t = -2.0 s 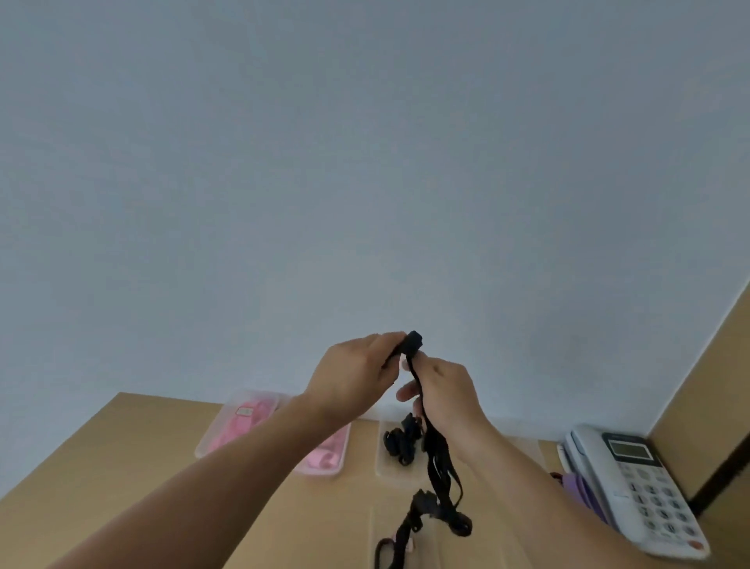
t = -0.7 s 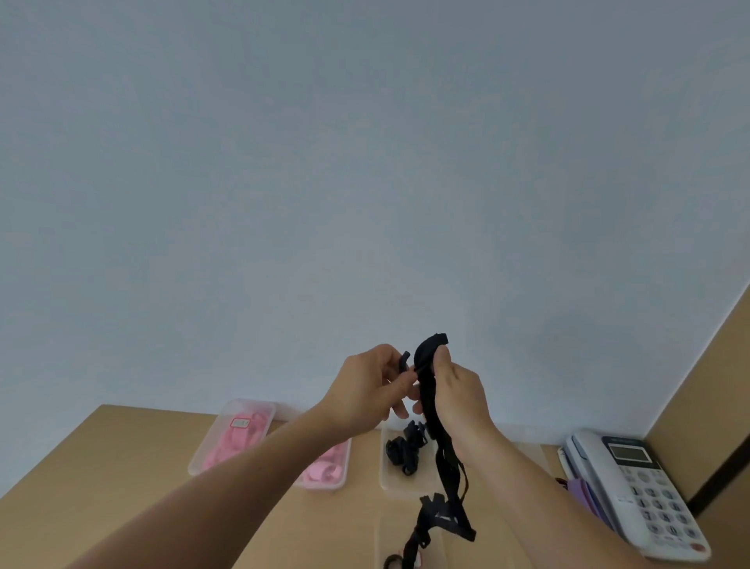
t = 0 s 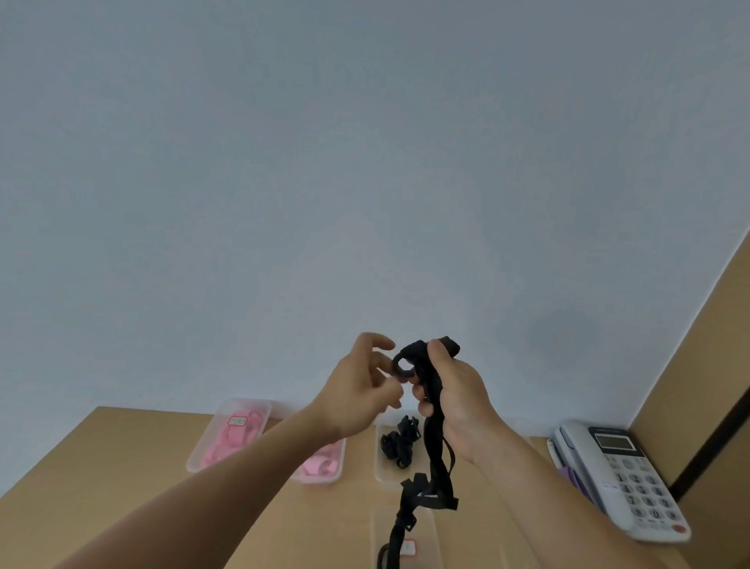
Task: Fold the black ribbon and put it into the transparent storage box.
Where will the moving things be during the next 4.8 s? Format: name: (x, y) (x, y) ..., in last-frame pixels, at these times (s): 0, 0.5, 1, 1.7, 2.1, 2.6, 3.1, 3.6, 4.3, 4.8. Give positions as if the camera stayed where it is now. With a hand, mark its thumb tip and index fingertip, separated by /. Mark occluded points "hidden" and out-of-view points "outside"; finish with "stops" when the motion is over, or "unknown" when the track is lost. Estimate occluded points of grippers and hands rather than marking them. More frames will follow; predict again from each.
black ribbon strap with hook: (434, 428) (438, 431) (435, 428) (432, 446) (430, 445) (429, 441) (447, 444) (426, 440) (422, 424) (422, 421)
left hand: (393, 382)/(395, 356) (404, 367)/(394, 379) (394, 368)/(394, 354) (381, 368)/(392, 367) (387, 382)/(408, 372) (401, 371)/(394, 365) (396, 375)/(387, 367) (385, 355)/(380, 353) (393, 350)/(402, 368) (387, 368)/(396, 360)
right hand: (428, 343)/(404, 367) (431, 349)/(409, 382) (420, 345)/(402, 372) (410, 359)/(391, 383) (418, 356)/(399, 381) (415, 350)/(402, 384) (406, 358)/(412, 392) (407, 351)/(398, 385) (418, 339)/(393, 371) (405, 352)/(391, 390)

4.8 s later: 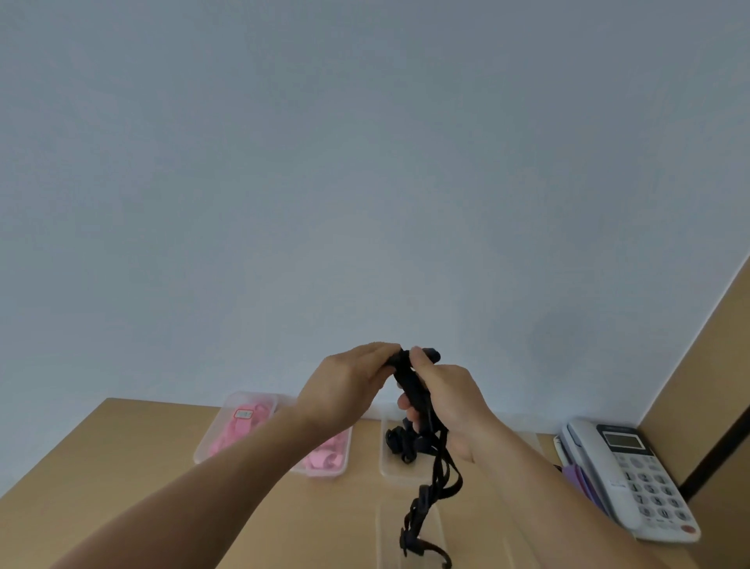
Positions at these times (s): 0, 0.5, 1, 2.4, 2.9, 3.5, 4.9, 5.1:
black ribbon strap with hook: (428, 417) (433, 406) (418, 387) (422, 389) (435, 397) (414, 358) (427, 381) (430, 383)
left hand: (393, 363)/(402, 355) (399, 353)/(411, 344) (393, 360)/(402, 340) (397, 358)/(393, 352) (386, 368)/(412, 358) (397, 363)/(405, 364) (408, 368)/(417, 362) (400, 376)/(416, 346)
right hand: (412, 348)/(396, 385) (422, 348)/(405, 374) (419, 355)/(409, 391) (411, 353)/(403, 383) (419, 345)/(403, 374) (421, 347)/(415, 376) (432, 368)/(412, 391) (431, 372)/(408, 383)

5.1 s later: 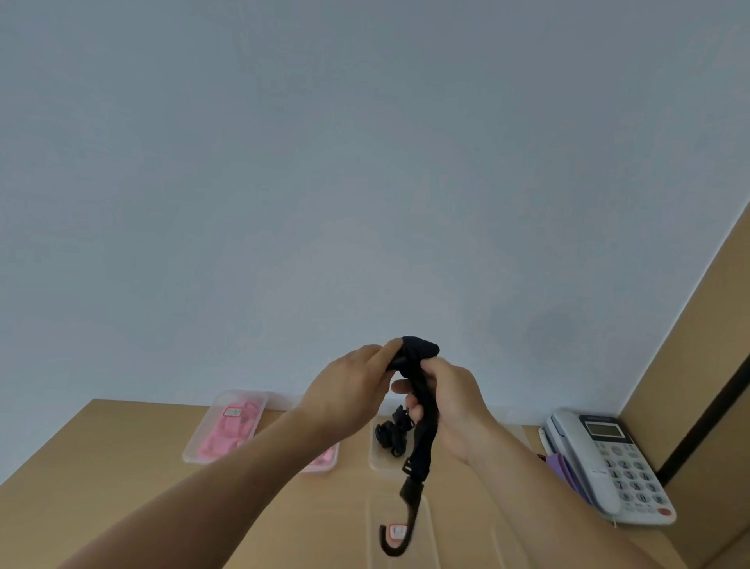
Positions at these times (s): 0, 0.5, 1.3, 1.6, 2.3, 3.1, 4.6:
black ribbon strap with hook: (416, 375) (418, 358) (408, 339) (411, 354) (413, 346) (395, 369) (359, 346)
left hand: (387, 369)/(403, 339) (390, 363)/(408, 371) (384, 347)/(381, 348) (370, 365)/(389, 336) (394, 354)/(409, 360) (384, 364)/(399, 350) (360, 349)/(351, 331)
right hand: (417, 365)/(395, 376) (423, 341)/(409, 368) (410, 345)/(394, 362) (406, 336)/(384, 358) (406, 353)/(394, 361) (395, 368)/(381, 379) (380, 353)/(371, 369)

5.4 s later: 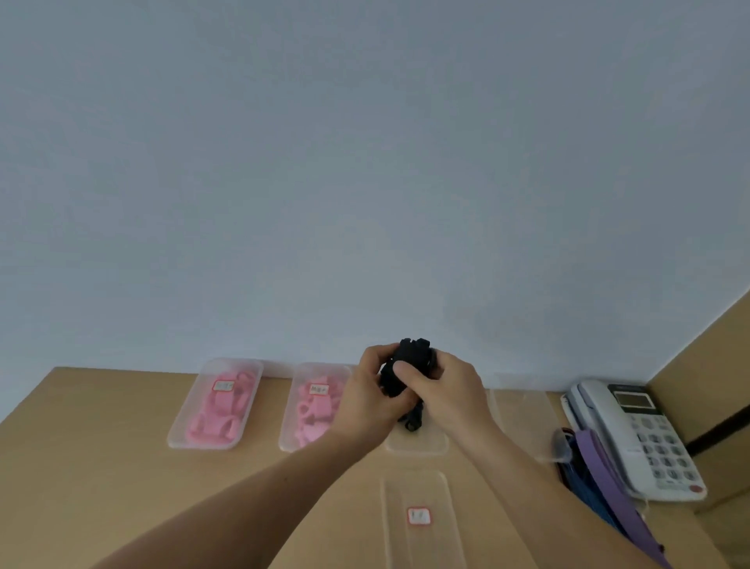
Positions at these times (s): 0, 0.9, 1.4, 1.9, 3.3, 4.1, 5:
black ribbon strap with hook: (409, 364) (408, 407) (410, 416) (413, 422) (423, 427) stops
transparent box lid with red-edged label: (421, 529) (421, 529) (421, 529) (421, 529) (424, 537) (423, 538) (410, 406)
left hand: (415, 388)/(402, 351) (409, 419)/(411, 390) (404, 427)/(409, 394) (403, 427)/(412, 400) (385, 506)/(390, 469) (372, 509)/(368, 481) (380, 393)/(383, 401)
right hand: (399, 366)/(406, 372) (404, 405)/(416, 400) (403, 411)/(416, 422) (423, 414)/(420, 407) (430, 507)/(451, 495) (426, 534)/(450, 542) (429, 383)/(432, 398)

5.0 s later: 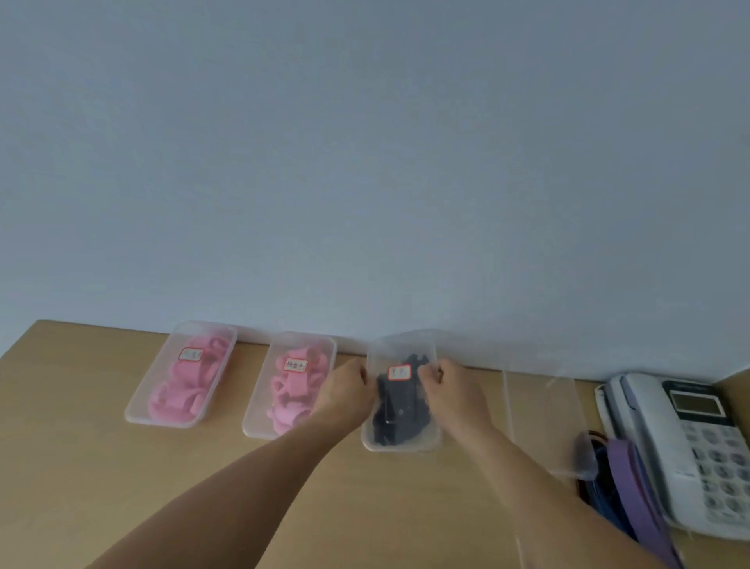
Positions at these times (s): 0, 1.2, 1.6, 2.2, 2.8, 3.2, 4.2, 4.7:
transparent box lid with red-edged label: (401, 389) (410, 409) (412, 408) (410, 408) (408, 405) (409, 406) (402, 395) (413, 396)
left hand: (365, 374)/(367, 384) (421, 387)/(402, 372) (430, 403)/(414, 355) (431, 405)/(425, 359) (427, 400)/(420, 357) (426, 396)/(410, 355) (420, 400)/(407, 357) (419, 389)/(417, 350)
right hand: (424, 367)/(427, 385) (433, 389)/(441, 395) (443, 348)/(444, 371) (434, 380)/(439, 403) (437, 440)/(437, 449) (432, 460)/(439, 455) (429, 391)/(427, 397) (446, 392)/(447, 398)

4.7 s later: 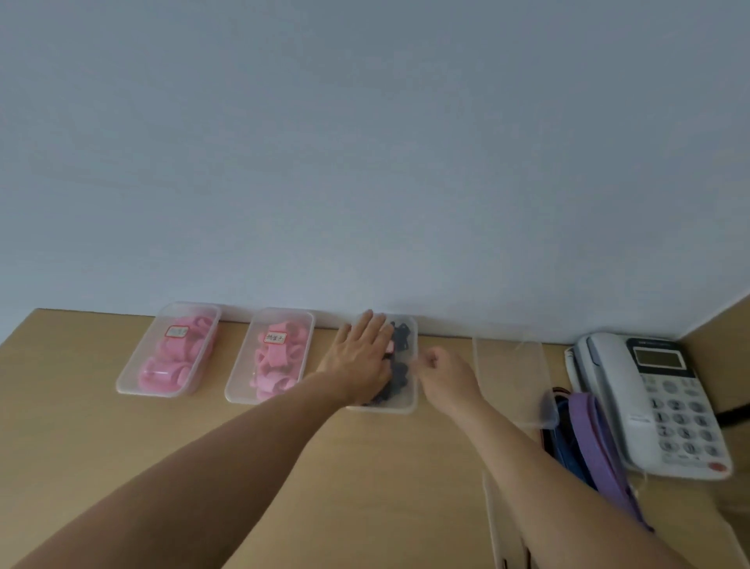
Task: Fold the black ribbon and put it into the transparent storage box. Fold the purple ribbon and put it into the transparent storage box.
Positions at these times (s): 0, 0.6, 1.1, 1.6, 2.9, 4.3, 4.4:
purple ribbon strap with hooks: (599, 449) outside (683, 550) outside outside outside outside
left hand: (390, 354)/(389, 320) (554, 467)/(552, 448) (610, 495)/(607, 502) (683, 498)/(701, 502) outside outside outside
right hand: (415, 356)/(418, 363) (625, 462)/(622, 447) (640, 559)/(662, 563) (725, 446)/(709, 434) outside outside outside

